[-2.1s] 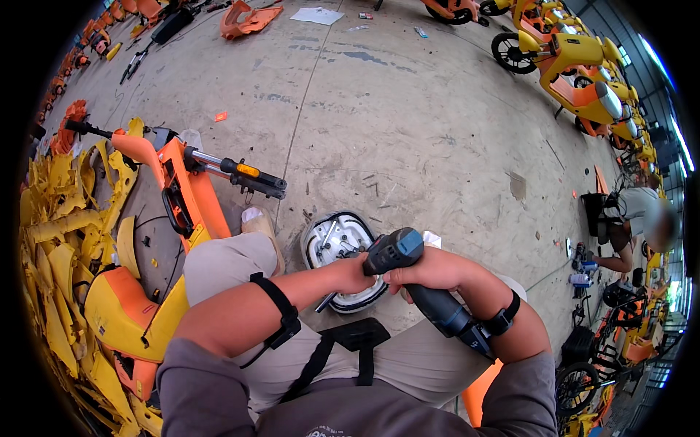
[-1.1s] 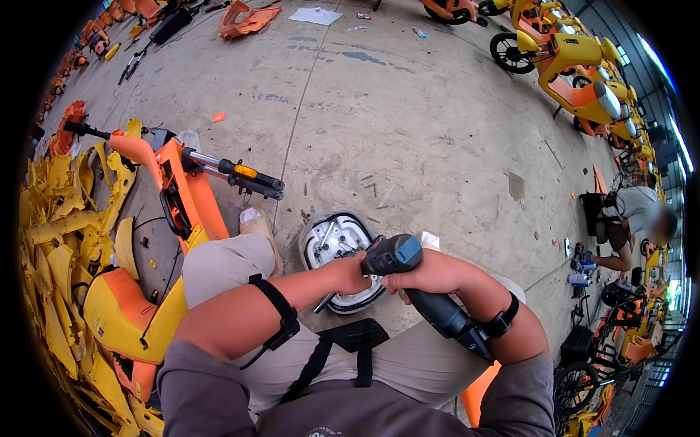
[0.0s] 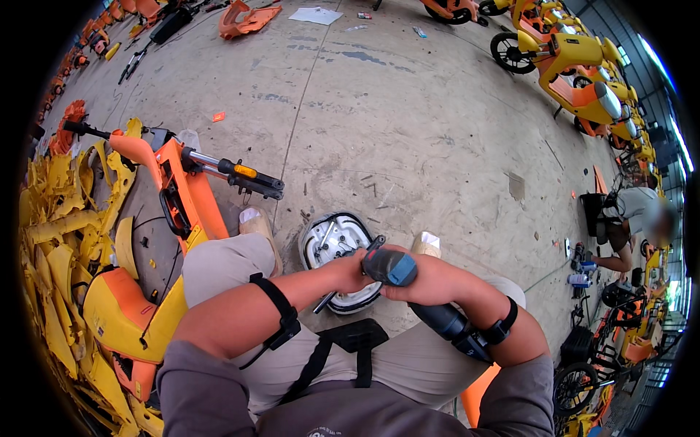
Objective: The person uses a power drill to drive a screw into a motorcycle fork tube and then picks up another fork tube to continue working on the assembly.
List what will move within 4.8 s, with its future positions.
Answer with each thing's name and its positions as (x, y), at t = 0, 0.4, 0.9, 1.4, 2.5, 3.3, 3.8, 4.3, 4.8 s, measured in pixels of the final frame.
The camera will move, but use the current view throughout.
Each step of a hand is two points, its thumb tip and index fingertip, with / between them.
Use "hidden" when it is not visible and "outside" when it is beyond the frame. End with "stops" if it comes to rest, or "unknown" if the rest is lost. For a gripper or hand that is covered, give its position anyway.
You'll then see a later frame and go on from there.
dark grey and blue cordless drill: (413, 288) (414, 290) (415, 290) (415, 291) (403, 269) (401, 264) (397, 268) stops
left hand: (378, 282)/(368, 257) (380, 282)/(379, 265) (381, 280)/(384, 269) (380, 281)/(384, 268) (372, 271)/(370, 268) (372, 271)/(367, 254) (371, 273)/(364, 253) (372, 271)/(367, 255) (371, 271)/(367, 263)
right hand: (385, 294)/(378, 257) (386, 294)/(383, 250) (383, 296)/(382, 253) (382, 296)/(383, 251) (388, 263)/(383, 243) (385, 248)/(384, 243) (380, 247)/(379, 246) (376, 251)/(379, 244) (376, 251)/(380, 244)

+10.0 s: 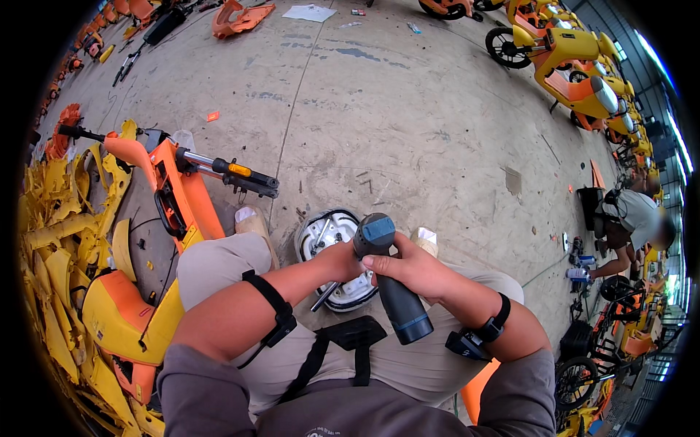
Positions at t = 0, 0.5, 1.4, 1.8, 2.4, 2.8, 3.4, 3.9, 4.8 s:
dark grey and blue cordless drill: (388, 275) (392, 273) (392, 271) (394, 265) (396, 260) (385, 274) (376, 270) (365, 268) (366, 272)
left hand: (367, 266)/(370, 259) (363, 265)/(361, 266) (364, 266)/(360, 264) (365, 265)/(357, 250) (364, 264)/(351, 245) (353, 270)/(343, 248) (354, 271)/(345, 253) (350, 274)/(351, 253) (346, 271)/(343, 248)
right hand: (366, 259)/(374, 241) (369, 253)/(373, 245) (370, 251)/(370, 245) (374, 241)/(373, 242) (380, 236)/(373, 241) (363, 257)/(360, 257) (357, 256)/(357, 253) (353, 249)/(350, 248) (354, 252)/(354, 247)

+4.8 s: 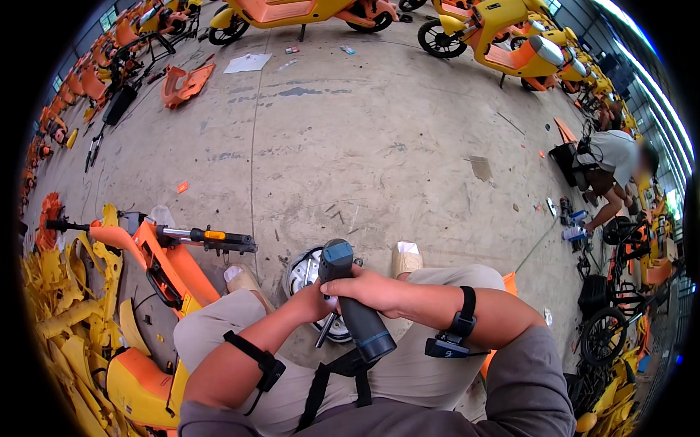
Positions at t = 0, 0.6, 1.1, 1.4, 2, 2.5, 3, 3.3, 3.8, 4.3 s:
dark grey and blue cordless drill: (350, 300) (342, 302) (319, 303) (309, 305) (309, 300) (308, 295) (315, 300) (312, 302) (314, 293) (324, 295)
left hand: (336, 303)/(328, 283) (332, 299)/(333, 289) (322, 308)/(331, 294) (318, 309)/(325, 295) (314, 309)/(322, 303) (309, 329)/(320, 301) (324, 308)/(329, 302) (327, 305)/(331, 300) (336, 298)/(340, 294) (320, 271)/(332, 273)
right hand: (323, 287)/(326, 282) (320, 286)/(325, 280) (313, 290)/(323, 277) (305, 293)/(316, 273) (310, 293)/(311, 292) (307, 287)/(309, 290) (311, 293)/(314, 294) (309, 298)/(314, 288) (314, 285)/(325, 269) (318, 268)/(330, 272)

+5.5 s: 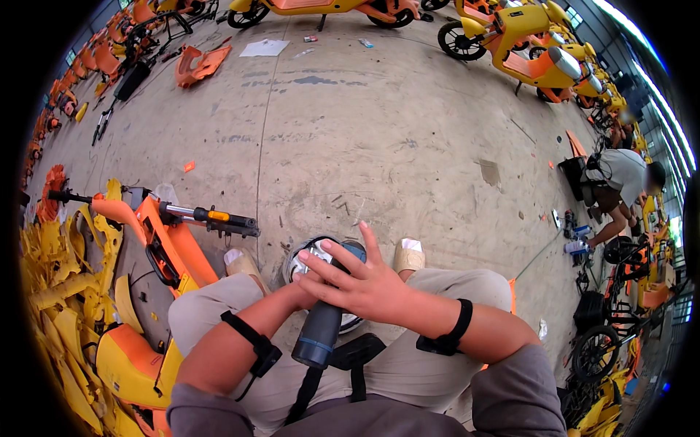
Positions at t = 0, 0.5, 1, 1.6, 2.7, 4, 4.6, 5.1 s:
dark grey and blue cordless drill: (330, 299) (329, 296) (327, 290) (328, 288) (328, 292) (327, 285) (326, 286) (329, 276)
left hand: (349, 295)/(358, 274) (349, 296)/(360, 273) (352, 293)/(363, 269) (350, 293)/(362, 267) (347, 285)/(357, 257) (344, 286)/(351, 265) (329, 293)/(330, 276) (334, 292)/(333, 280)
right hand: (333, 288)/(306, 277) (339, 281)/(332, 270) stops

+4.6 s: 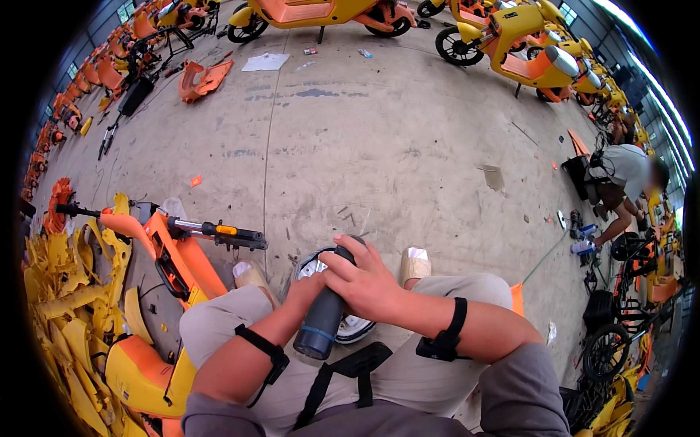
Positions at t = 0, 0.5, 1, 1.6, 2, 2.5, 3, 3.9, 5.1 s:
left hand: (336, 303)/(337, 286) (341, 302)/(341, 290) (353, 296)/(357, 288) (352, 282)/(362, 282) (332, 285)/(341, 287) (332, 273)/(345, 277) (352, 293)/(360, 278) (350, 286)/(365, 278) (352, 293)/(365, 285)
right hand: (339, 292)/(329, 279) (347, 292)/(332, 270) (348, 291)/(331, 268) (346, 291)/(337, 268) stops

